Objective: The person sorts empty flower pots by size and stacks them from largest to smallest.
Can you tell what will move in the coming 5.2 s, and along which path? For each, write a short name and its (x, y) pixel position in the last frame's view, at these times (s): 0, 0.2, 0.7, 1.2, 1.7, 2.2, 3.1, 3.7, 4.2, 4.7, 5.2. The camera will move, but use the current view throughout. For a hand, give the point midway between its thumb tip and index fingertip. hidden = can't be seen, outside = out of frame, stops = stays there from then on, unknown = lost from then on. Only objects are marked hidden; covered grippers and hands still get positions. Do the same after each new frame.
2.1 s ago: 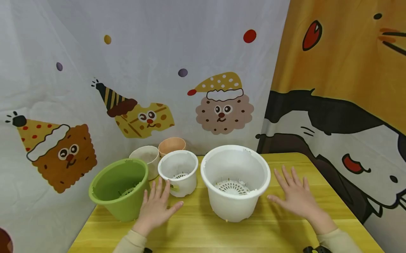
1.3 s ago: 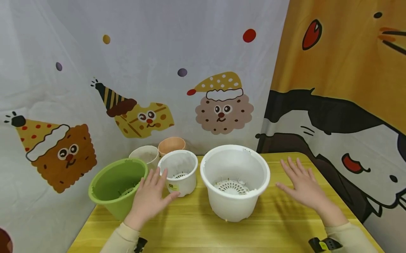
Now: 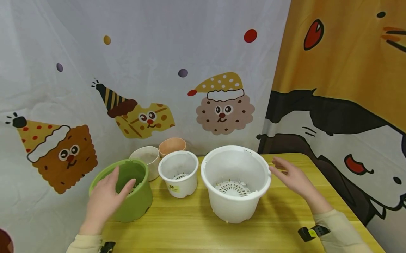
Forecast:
left hand: (125, 174) (118, 176) (103, 179) (95, 183) (90, 186) (94, 187) (94, 189) (93, 191) (91, 193) (90, 192) (87, 187)
right hand: (274, 163) (272, 163) (268, 162) (267, 163) stops

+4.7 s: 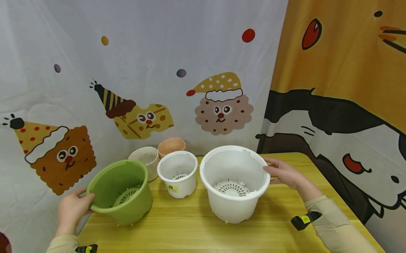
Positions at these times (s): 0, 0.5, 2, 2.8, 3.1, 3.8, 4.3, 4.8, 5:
green plastic flower pot: (120, 192) (120, 187) (134, 159) (158, 147) (167, 143) (192, 138) (214, 142) (223, 151) (226, 155)
left hand: (89, 193) (85, 188) (95, 161) (121, 146) (131, 140) (159, 133) (181, 134) (194, 142) (197, 144)

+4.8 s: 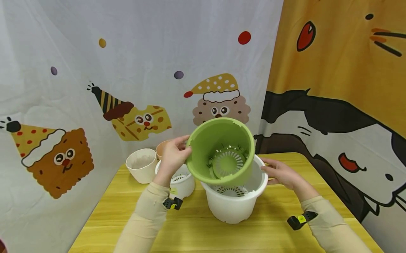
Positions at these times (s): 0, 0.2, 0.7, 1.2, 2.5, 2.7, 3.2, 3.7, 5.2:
green plastic flower pot: (221, 152) (224, 155) (228, 162) (232, 168) (232, 171) stops
left hand: (192, 143) (195, 145) (202, 149) (207, 154) (209, 154) (209, 154) (208, 151) (206, 153) (184, 153)

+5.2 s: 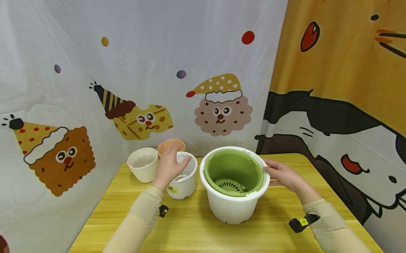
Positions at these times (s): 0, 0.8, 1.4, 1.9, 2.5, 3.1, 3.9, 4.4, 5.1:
left hand: (186, 152) (166, 152) (158, 157) (160, 162) (160, 167) (160, 169) (160, 171) (161, 170) (158, 165)

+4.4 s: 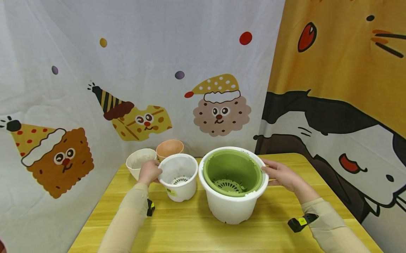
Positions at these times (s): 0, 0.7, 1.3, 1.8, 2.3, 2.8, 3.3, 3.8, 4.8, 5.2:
small white flower pot with yellow sticker: (178, 177) (176, 173) (173, 166) (170, 160) (168, 151) (169, 145) (172, 139) (177, 135) (197, 130) (206, 132)
left hand: (160, 171) (157, 166) (153, 160) (150, 155) (147, 148) (147, 141) (150, 135) (153, 130) (174, 122) (183, 122)

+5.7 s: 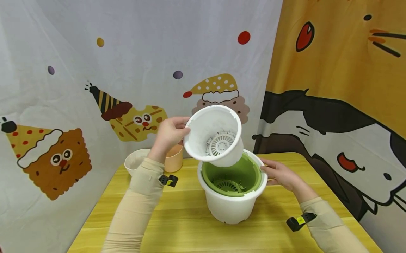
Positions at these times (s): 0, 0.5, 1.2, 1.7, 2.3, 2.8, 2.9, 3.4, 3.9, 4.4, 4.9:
small white flower pot with yellow sticker: (214, 136) (222, 143) (227, 153) (230, 159) (231, 164) (232, 166) (232, 167) (232, 169) stops
left hand: (192, 125) (203, 128) (208, 137) (211, 143) (213, 149) (213, 151) (214, 152) (214, 154) stops

